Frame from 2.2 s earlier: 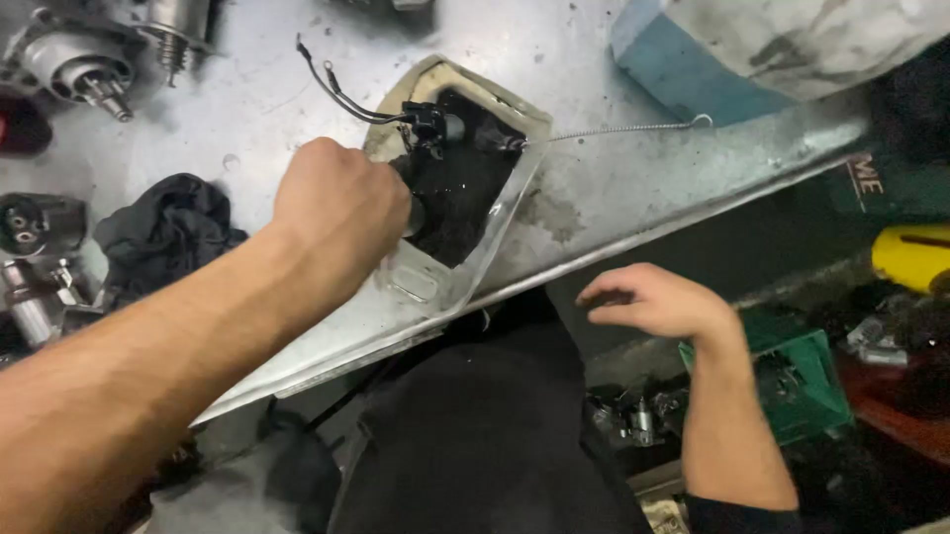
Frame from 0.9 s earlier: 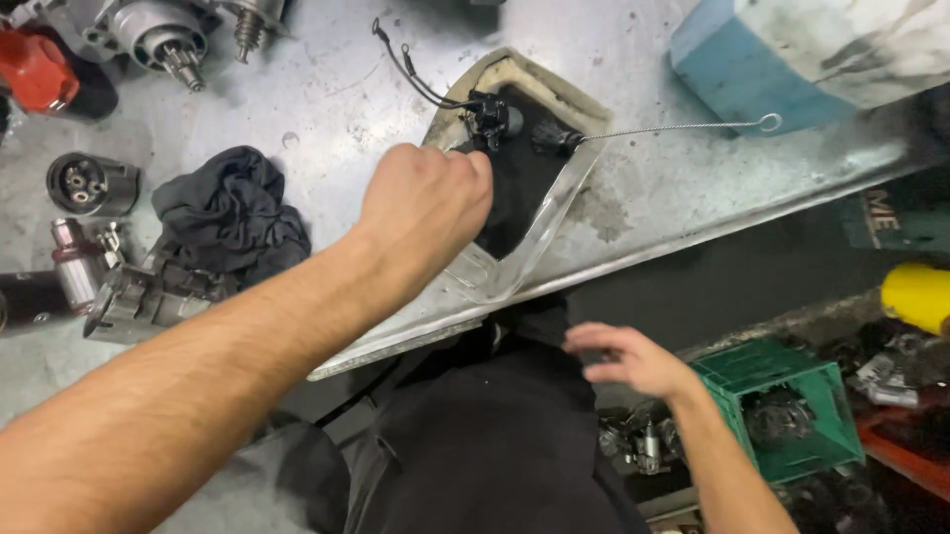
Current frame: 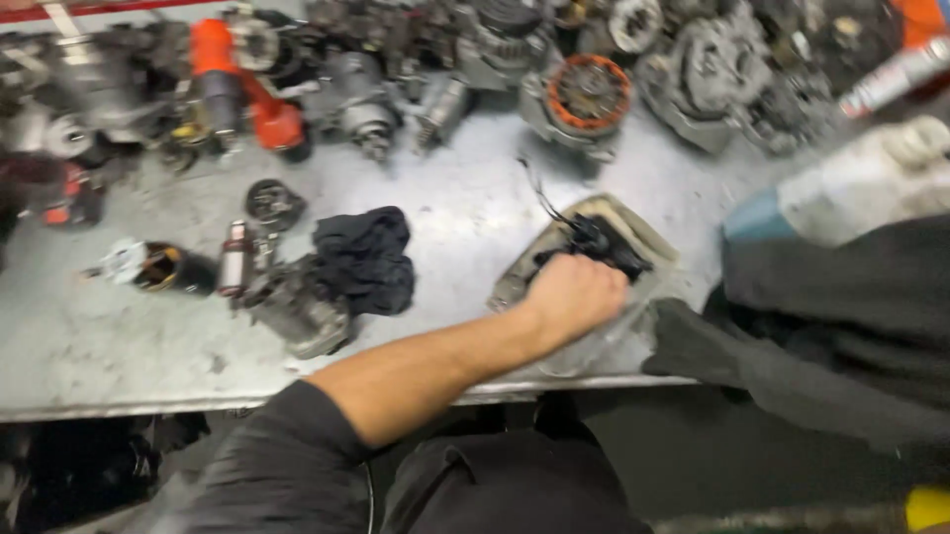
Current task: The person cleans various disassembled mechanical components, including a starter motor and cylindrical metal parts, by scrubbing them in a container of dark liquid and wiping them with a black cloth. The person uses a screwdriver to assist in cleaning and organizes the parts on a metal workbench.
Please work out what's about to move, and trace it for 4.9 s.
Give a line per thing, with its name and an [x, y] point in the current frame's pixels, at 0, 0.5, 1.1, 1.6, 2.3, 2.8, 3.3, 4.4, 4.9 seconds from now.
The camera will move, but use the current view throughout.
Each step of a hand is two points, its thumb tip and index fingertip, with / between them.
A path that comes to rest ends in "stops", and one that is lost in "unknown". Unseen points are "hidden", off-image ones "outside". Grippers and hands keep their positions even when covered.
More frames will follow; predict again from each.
silver and black cylindrical starter solenoid: hidden [537, 278] [510, 213] [483, 147] [373, 164] [406, 168] [394, 168] stops
left hand: [600, 292]/[597, 288] [577, 307]/[579, 298] [551, 252]/[549, 246] [485, 109]/[453, 110] [340, 178]/[319, 188] [388, 212]/[370, 210] [475, 301]/[460, 286] [242, 258]/[233, 256] [245, 248]/[238, 245]

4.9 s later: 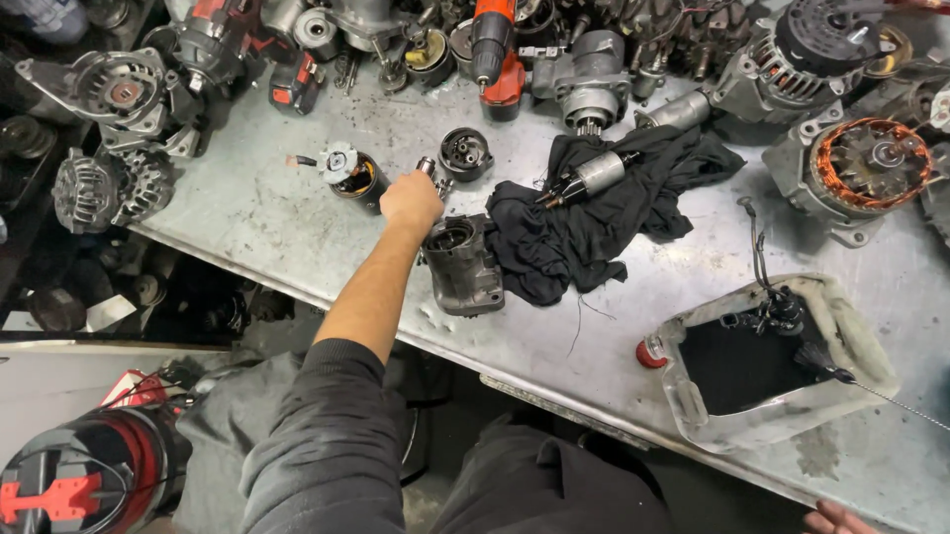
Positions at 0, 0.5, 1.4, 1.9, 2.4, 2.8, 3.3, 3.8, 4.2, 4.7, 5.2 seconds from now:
slim metal fork lever: [444, 190] [417, 203] [582, 292] [706, 342] [811, 362] [826, 350] [788, 366] [794, 372] [796, 372] stops
brush with long twisted wire handle: [831, 369] [831, 369] [831, 369] [831, 369] [892, 390] [900, 381] [866, 387] [822, 408] [813, 399] [812, 373] [788, 382]
left hand: [426, 195]/[419, 190] [420, 188]/[409, 179] [559, 272]/[551, 273] [709, 352]/[686, 341] [794, 378]/[794, 377] [765, 375]/[749, 357] [708, 381]/[700, 381] [709, 375]/[709, 367] [713, 383]/[708, 370] [713, 368]/[709, 366] [716, 369]/[713, 367]

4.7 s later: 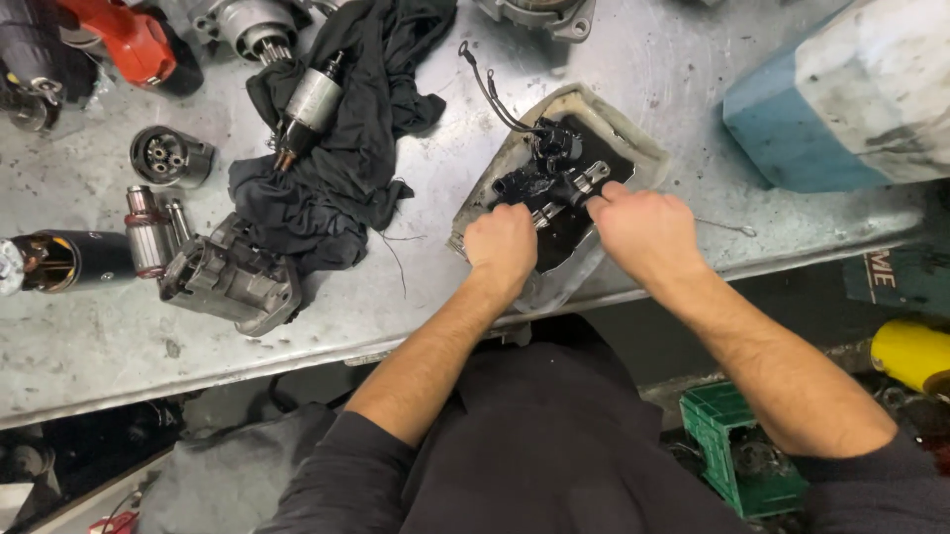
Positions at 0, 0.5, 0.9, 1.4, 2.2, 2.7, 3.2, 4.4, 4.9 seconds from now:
slim metal fork lever: [568, 194] [573, 193] [570, 199] [563, 203] [560, 201] [570, 196] [549, 191] [558, 182] [560, 184]
brush with long twisted wire handle: [572, 196] [563, 212] [573, 234] [608, 173] [611, 172] [629, 166] [614, 203] [555, 195] [531, 216]
left hand: [518, 230]/[516, 229] [521, 229]/[519, 228] [519, 231]/[520, 232] [520, 232]/[520, 232] [519, 234]/[520, 233] [535, 230]/[524, 223] [504, 233]/[493, 223] [488, 219]/[486, 219] [493, 223]/[492, 223]
right hand: [599, 228]/[602, 228] [601, 234]/[603, 236] [617, 239]/[614, 239] [641, 194]/[641, 195] [639, 188]/[639, 193] [672, 191]/[669, 186] [643, 217]/[643, 212] [585, 227]/[584, 228] [566, 245]/[566, 239]

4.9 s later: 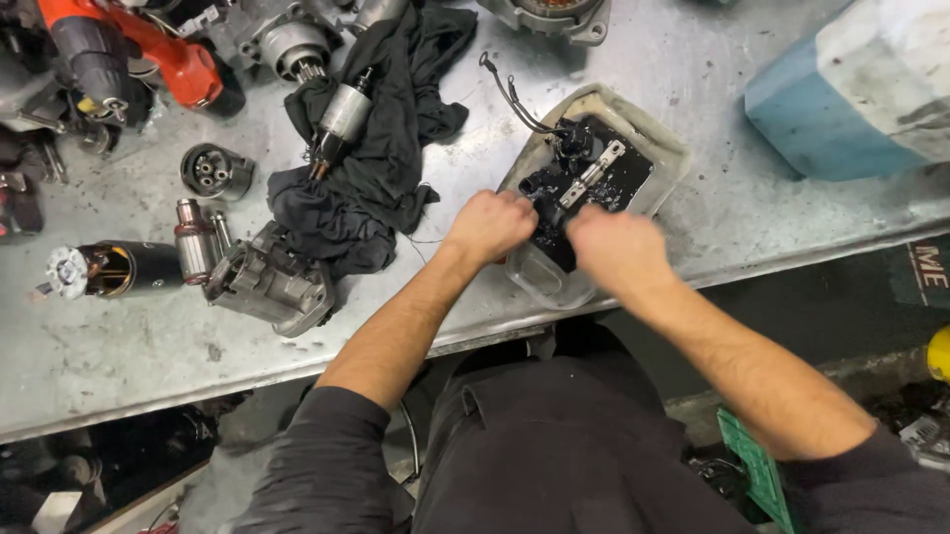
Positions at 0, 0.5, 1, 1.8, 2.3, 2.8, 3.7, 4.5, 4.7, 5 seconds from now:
slim metal fork lever: [582, 184] [574, 202] [580, 197] [571, 222] [574, 220] [588, 210] [579, 206] [590, 197] [584, 189] [588, 186]
brush with long twisted wire handle: [554, 217] [614, 184] [574, 214] [620, 183] [620, 179] [568, 246] [591, 205] [585, 215] [548, 234] [567, 225]
left hand: [515, 223]/[515, 223] [514, 233]/[518, 231] [508, 241]/[517, 235] [512, 239]/[517, 240] [519, 237]/[526, 239] [522, 235]/[525, 235] [514, 238]/[525, 235] [513, 228]/[529, 215] [511, 219]/[508, 206] [494, 222]/[486, 211]
right hand: [588, 242]/[588, 237] [643, 218]/[643, 220] [619, 230]/[622, 228] [654, 211]/[654, 211] [650, 210]/[650, 208] [600, 246]/[604, 247] [631, 232]/[627, 229] [618, 231]/[618, 233] [583, 246]/[582, 246] [602, 245]/[600, 244]

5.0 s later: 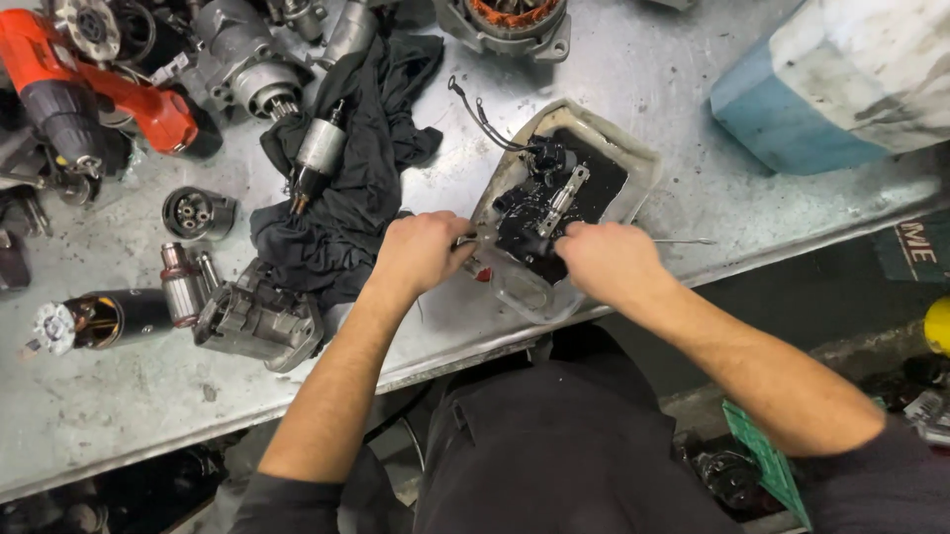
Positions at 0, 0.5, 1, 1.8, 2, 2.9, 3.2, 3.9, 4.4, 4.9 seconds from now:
slim metal fork lever: [560, 208] [550, 217] [548, 228] [554, 223] [554, 233] [562, 222] [565, 225] [530, 208] [498, 238] [516, 233]
brush with long twisted wire handle: [543, 246] [528, 267] [546, 242] [573, 217] [584, 207] [583, 191] [597, 189] [610, 221] [590, 228] [546, 217]
left hand: [472, 249]/[463, 239] [465, 251]/[457, 243] [470, 258]/[461, 248] [500, 259]/[495, 265] [506, 260]/[499, 263] [518, 259]/[516, 260] [517, 262]/[513, 262] [515, 223]/[514, 232] [494, 254]/[494, 264] [512, 243]/[516, 258]
right hand: [578, 264]/[577, 262] [561, 271]/[556, 268] [582, 253]/[581, 251] [611, 219]/[606, 211] [618, 216]/[615, 209] [614, 216]/[614, 218] [623, 206]/[624, 210] [643, 233]/[646, 228] [619, 239]/[618, 240] [594, 247]/[576, 228]

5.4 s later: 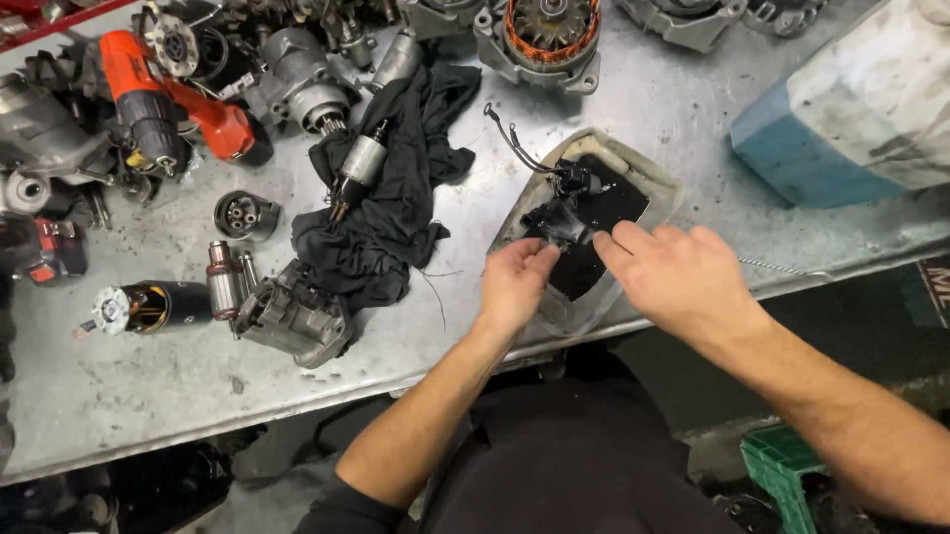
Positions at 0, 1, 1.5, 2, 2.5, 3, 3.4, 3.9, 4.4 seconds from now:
brush with long twisted wire handle: [573, 230] [611, 232] [569, 231] [569, 240] [567, 235] [561, 235] [568, 237] [567, 238] [570, 225]
right hand: [631, 258]/[610, 234] [643, 247]/[644, 248] [613, 255]/[600, 239] [609, 275]/[592, 251] [610, 274]/[591, 250] [603, 270]/[588, 247] [605, 271]/[590, 249] [607, 267]/[593, 248] [607, 259]/[593, 242]

